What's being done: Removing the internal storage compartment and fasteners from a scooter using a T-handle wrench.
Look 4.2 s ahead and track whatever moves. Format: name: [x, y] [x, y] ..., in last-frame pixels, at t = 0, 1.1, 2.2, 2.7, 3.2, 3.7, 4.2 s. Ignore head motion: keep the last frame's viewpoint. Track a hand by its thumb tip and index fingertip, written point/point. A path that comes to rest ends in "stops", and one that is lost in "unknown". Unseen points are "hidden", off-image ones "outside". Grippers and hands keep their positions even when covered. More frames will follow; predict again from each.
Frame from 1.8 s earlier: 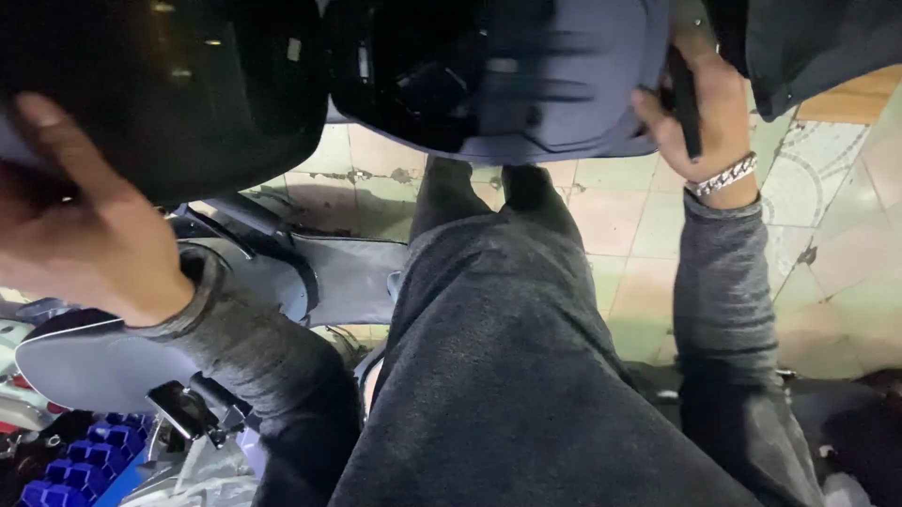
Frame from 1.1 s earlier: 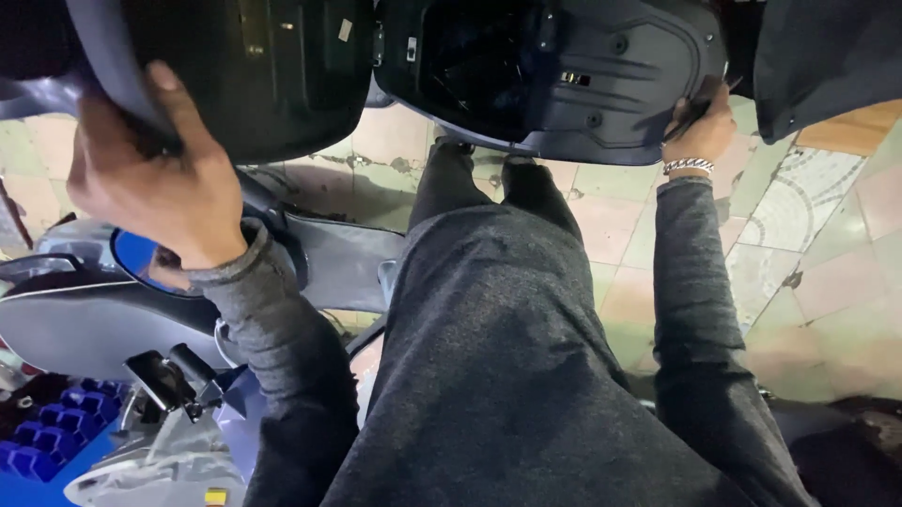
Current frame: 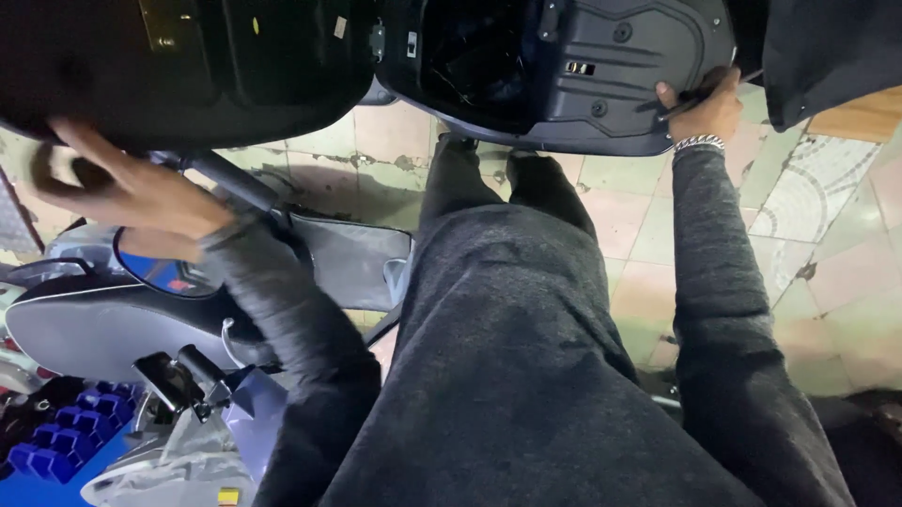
black T-handle wrench: [696, 99] [702, 165] [712, 176] [719, 171] [721, 161] [729, 144] [649, 106]
black hinged scooter seat: [190, 68] [232, 56] stops
small silver bolt: hidden [570, 100] [593, 102] [591, 103] stops
left hand: [76, 135]/[46, 142] [567, 99]/[569, 96] [589, 105]/[591, 97] [590, 105]/[588, 99] [590, 106]/[586, 99] [577, 129]/[590, 101] [571, 120]/[579, 95]
right hand: [658, 80]/[733, 67] [699, 145]/[675, 160] [702, 157]/[687, 171] [709, 152]/[693, 164] [706, 145]/[688, 159] [696, 130]/[685, 127] [604, 82]/[619, 71]

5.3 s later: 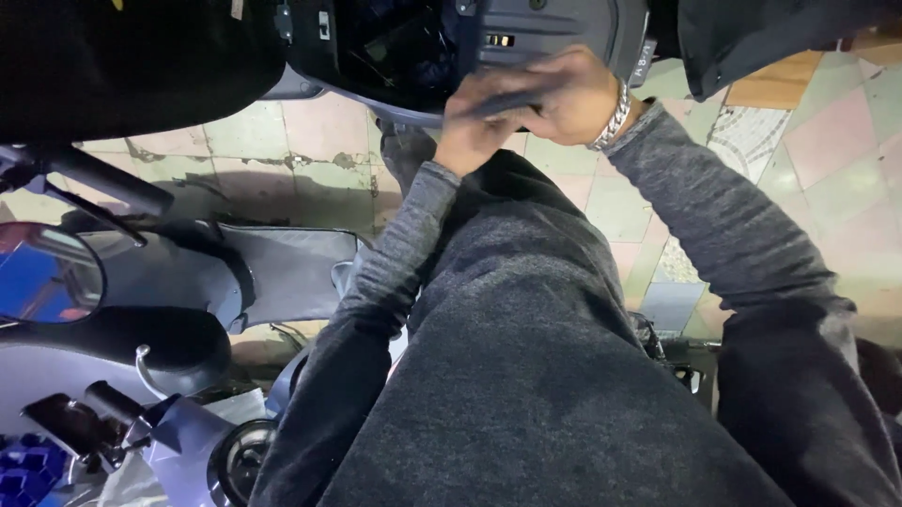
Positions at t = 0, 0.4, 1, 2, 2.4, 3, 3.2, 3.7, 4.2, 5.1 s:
black T-handle wrench: [516, 101] [523, 85] [496, 65] [502, 70] [475, 81] [452, 38] [378, 2] outside outside outside
left hand: [525, 108]/[523, 86] [519, 93]/[524, 80] [505, 80]/[502, 87] [525, 94]/[521, 86] [456, 96]/[445, 106] [370, 87]/[360, 72] [364, 86]/[362, 80] [377, 16]/outside [378, 29]/[366, 37] [394, 63]/[395, 52]
right hand: [499, 111]/[483, 87] [503, 105]/[509, 95] [494, 80]/[505, 65] [508, 91]/[519, 93] [456, 86]/[474, 75] [434, 42]/[428, 68] [339, 13]/[366, 18] outside outside outside

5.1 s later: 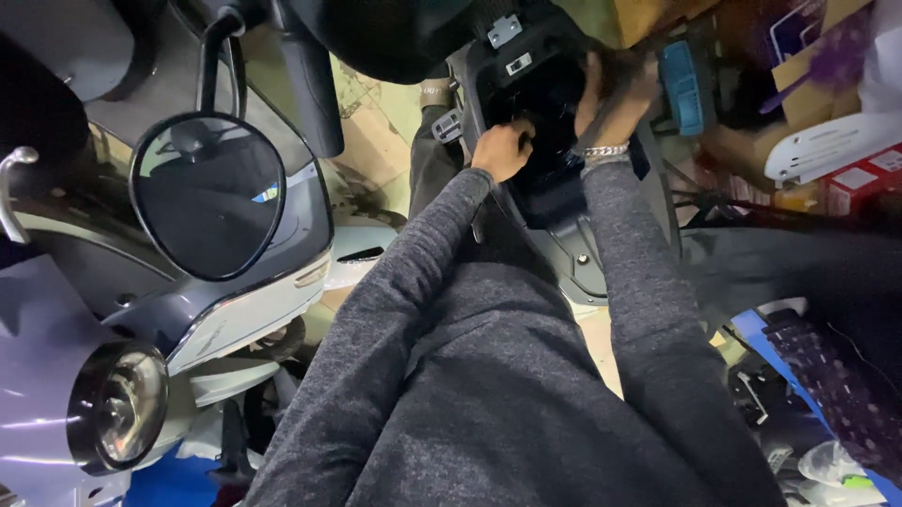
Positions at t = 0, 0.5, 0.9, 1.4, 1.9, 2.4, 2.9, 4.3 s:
black T-handle wrench: [603, 87] [604, 76] [584, 59] [585, 66] [590, 60] [572, 68] [577, 70] [568, 32]
left hand: [528, 144]/[533, 134] [527, 139]/[534, 132] [529, 137]/[535, 131] [526, 143]/[534, 136] [527, 123]/[530, 109] [558, 84]/[560, 85] [553, 135]/[547, 143] [555, 81]/[540, 84]
right hand: [589, 53]/[621, 44] [585, 49]/[597, 46] [555, 35]/[578, 13] [563, 45]/[566, 36] [559, 50]/[589, 38] [570, 66]/[568, 72] [570, 42]/[573, 58] [559, 68]/[550, 62]

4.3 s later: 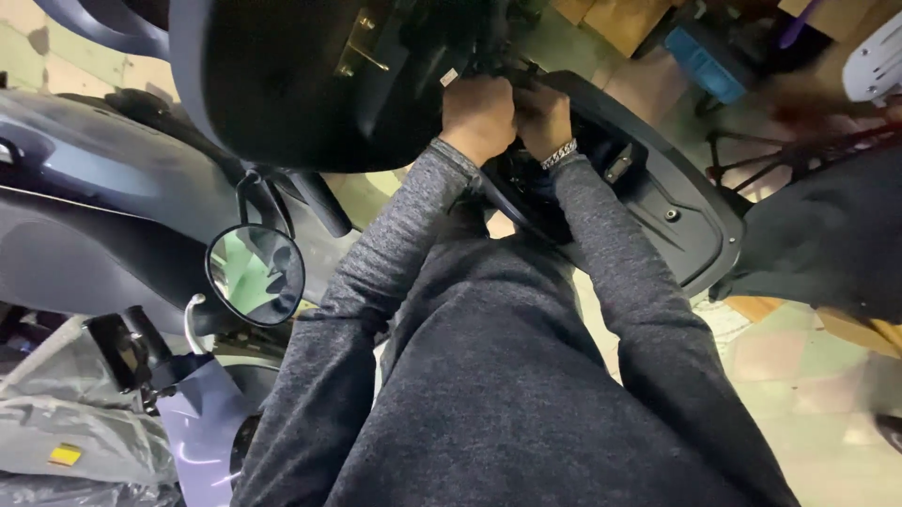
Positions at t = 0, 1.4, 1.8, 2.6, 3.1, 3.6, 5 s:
black T-handle wrench: [505, 77] [483, 83] [494, 91] [491, 86] [488, 88] [485, 81] [482, 74]
left hand: [512, 114]/[498, 122] [477, 93]/[495, 74] [485, 97]/[508, 88] [480, 97]/[493, 93] [473, 91]/[503, 72] [472, 87]/[484, 84] [480, 86]/[481, 51]
right hand: [513, 104]/[504, 103] [489, 78]/[488, 84] [492, 76]/[494, 87] [491, 74]/[485, 68] [488, 78]/[495, 83] [463, 86]/[453, 86] [485, 73]/[490, 75]

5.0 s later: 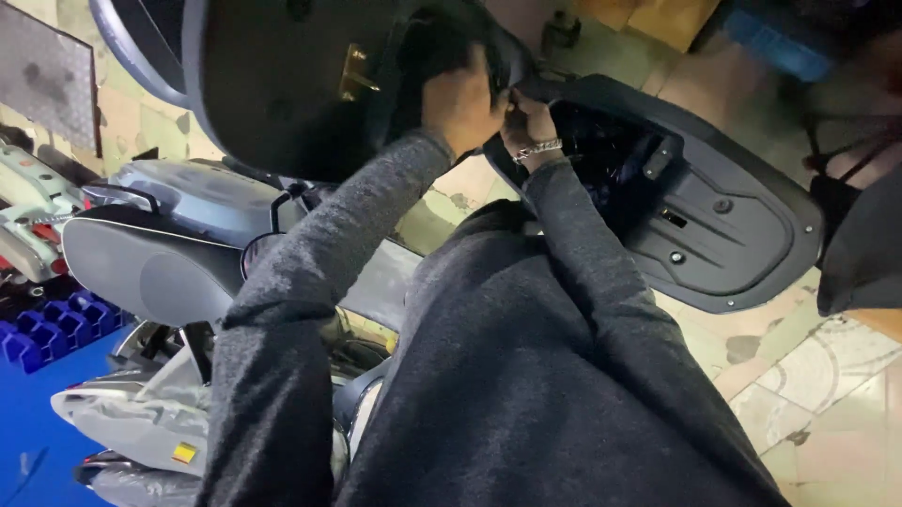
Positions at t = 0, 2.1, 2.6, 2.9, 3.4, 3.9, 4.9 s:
black T-handle wrench: [503, 96] [495, 94] [508, 109] [502, 107] [494, 114] [852, 248] outside
left hand: [497, 106]/[491, 74] [470, 111]/[489, 82] [511, 91]/[480, 98] [502, 113]/[482, 102] [492, 88]/[479, 79] [561, 215]/[558, 213] [725, 251]/[726, 244]
right hand: [512, 95]/[516, 96] [516, 99]/[512, 98] [511, 96]/[496, 94] [508, 102]/[506, 93] [497, 123]/[501, 96] [801, 222]/[794, 218] outside

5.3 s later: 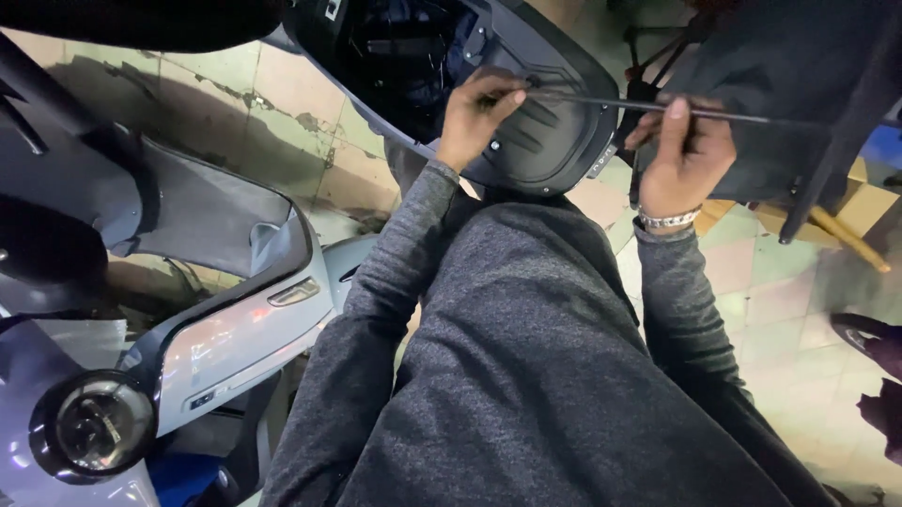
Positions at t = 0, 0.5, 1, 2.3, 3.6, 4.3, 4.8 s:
black T-handle wrench: [691, 111] [619, 81] [534, 81] [518, 54] [529, 78] [511, 68] [527, 30]
left hand: [523, 97]/[525, 87] [522, 102]/[533, 85] [528, 100]/[522, 89] [520, 103]/[516, 92] [525, 110]/[522, 97] [490, 105]/[477, 88] [543, 62]/[526, 70]
right hand: [679, 102]/[655, 105] [580, 83]/[576, 78] [539, 89]/[547, 84] [509, 74]/[520, 74] [490, 72]/[524, 67] [479, 78]/[524, 65] [472, 72]/[490, 48]

